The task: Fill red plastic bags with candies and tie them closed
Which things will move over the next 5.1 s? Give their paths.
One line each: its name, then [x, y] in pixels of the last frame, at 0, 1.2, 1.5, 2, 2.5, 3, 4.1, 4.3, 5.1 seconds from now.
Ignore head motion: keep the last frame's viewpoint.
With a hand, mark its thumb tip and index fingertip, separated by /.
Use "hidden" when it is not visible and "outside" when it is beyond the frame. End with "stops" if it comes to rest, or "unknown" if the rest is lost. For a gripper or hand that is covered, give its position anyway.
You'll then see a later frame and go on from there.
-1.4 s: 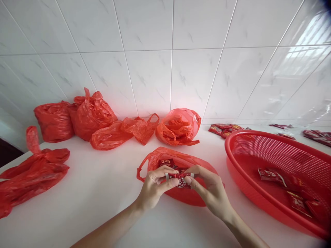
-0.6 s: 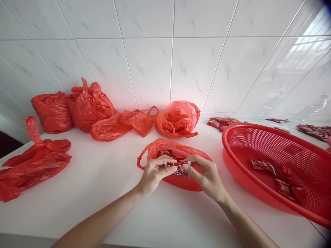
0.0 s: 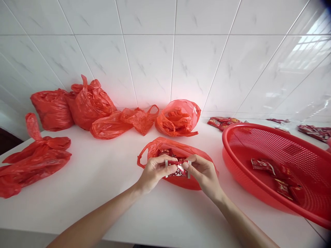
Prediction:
red and white candy packet: [177, 168] [177, 169] [177, 169] [177, 169] [177, 169] [179, 172] [179, 159] [179, 159] [176, 163]
right hand: [184, 164]/[186, 170] [184, 167]/[186, 172] [184, 167]/[186, 173] [184, 167]/[185, 172] [182, 169]/[180, 169] [184, 167]/[183, 170] [184, 162]/[180, 166] [184, 163]/[179, 167] [179, 170]/[178, 170]

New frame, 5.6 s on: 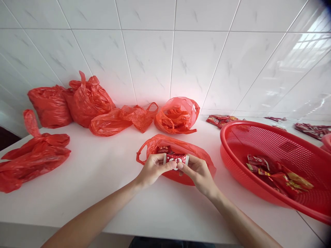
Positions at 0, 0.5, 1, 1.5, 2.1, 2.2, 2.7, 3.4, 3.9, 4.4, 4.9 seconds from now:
red and white candy packet: [176, 160] [175, 162] [178, 157] [176, 154] [177, 155] [180, 153] [178, 150] hidden hidden hidden hidden
red plastic bag with dark red candies: [176, 160] [176, 160] [176, 160] [176, 160] [176, 160] [176, 160] [176, 160] [176, 160] [169, 152] [177, 152] [191, 159]
left hand: [177, 164]/[180, 165] [174, 158]/[180, 159] [176, 160]/[179, 156] [175, 159]/[177, 155] [175, 160]/[177, 158] [172, 157]/[174, 150] [164, 159]/[169, 145] [151, 145]/[157, 140] [143, 144]/[140, 126] [187, 111]/[181, 99] [182, 98]/[184, 81]
right hand: [179, 165]/[178, 167] [182, 159]/[182, 169] [183, 156]/[181, 165] [182, 158]/[182, 171] [182, 159]/[181, 171] [186, 156]/[187, 168] [185, 157]/[180, 153] [192, 154]/[201, 134] [199, 149]/[196, 141] [195, 127]/[195, 114] [216, 114]/[200, 118]

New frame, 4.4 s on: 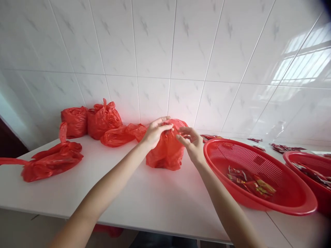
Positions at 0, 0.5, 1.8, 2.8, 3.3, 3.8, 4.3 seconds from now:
red plastic bag with dark red candies: [165, 149] [172, 151] [172, 170] [173, 170] [170, 171] [170, 171] [165, 171]
left hand: [173, 126]/[171, 119] [168, 119]/[170, 110] [170, 137]/[170, 134] [176, 156]/[177, 137] [175, 149]/[179, 143] [171, 141]/[171, 143] [154, 139]/[154, 141]
right hand: [178, 136]/[179, 129] [191, 129]/[182, 132] [176, 137]/[174, 152] [179, 140]/[173, 146] [179, 141]/[174, 139] [179, 151]/[174, 146] [184, 184]/[175, 181]

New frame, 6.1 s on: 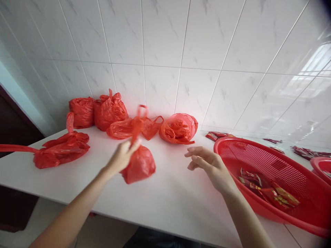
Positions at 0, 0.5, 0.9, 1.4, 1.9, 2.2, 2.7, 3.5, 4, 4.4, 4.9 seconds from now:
red plastic bag with dark red candies: [139, 163] [65, 148] [74, 147] stops
red plastic bag: hidden hidden hidden [180, 130] [178, 111] [186, 137] [194, 170] [186, 164] [185, 161] [172, 157] [178, 154]
left hand: [140, 142]/[133, 151] [81, 148]/[53, 143] unknown
right hand: [194, 156]/[189, 152] [205, 176]/[200, 179] [201, 185]/[197, 190] [197, 188]/[193, 191] [196, 187]/[192, 190] [216, 173]/[208, 165] [214, 164]/[217, 155] [206, 183]/[204, 179] [199, 177]/[190, 176] [185, 172]/[180, 173] [195, 161]/[191, 161]

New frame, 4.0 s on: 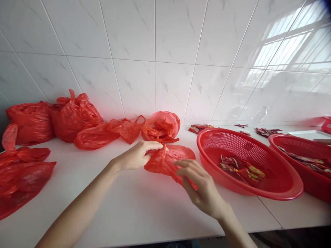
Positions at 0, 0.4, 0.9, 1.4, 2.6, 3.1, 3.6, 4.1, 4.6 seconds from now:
red plastic bag: [171, 163] [156, 160] [163, 156] [164, 164] [158, 171] [161, 173] [161, 170] stops
left hand: [151, 155]/[168, 152] [147, 156]/[148, 161] [143, 162]/[135, 159] [157, 172]/[158, 177] [143, 184]/[147, 181] [140, 184]/[141, 179] [147, 167]/[151, 173] [144, 180]/[145, 174] [153, 168]/[153, 177]
right hand: [186, 176]/[178, 177] [173, 173]/[168, 174] [181, 159]/[178, 158] [184, 172]/[173, 165] [166, 175]/[157, 175] [178, 187]/[181, 179] [183, 169]/[179, 173] [182, 183]/[182, 166] [185, 171]/[180, 168]

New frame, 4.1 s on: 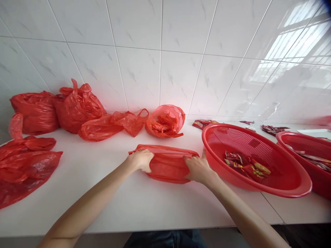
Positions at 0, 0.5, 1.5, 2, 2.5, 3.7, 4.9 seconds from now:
red plastic bag: [167, 163] [167, 163] [167, 158] [169, 161] [171, 162] [164, 162] [162, 159]
handful of red and gold candy packets: [247, 165] [247, 165] [247, 165] [244, 164] [234, 145] [165, 160] [167, 156]
left hand: [148, 172]/[149, 166] [158, 161]/[157, 170] [152, 169]/[148, 165] [160, 167]/[160, 157] [163, 168]/[164, 158] [150, 168]/[146, 161] unknown
right hand: [185, 177]/[185, 161] [189, 165]/[183, 162] [212, 147]/[207, 131] [243, 171]/[228, 155] [225, 144]/[221, 138] [165, 152]/[164, 147] [177, 155]/[177, 152]

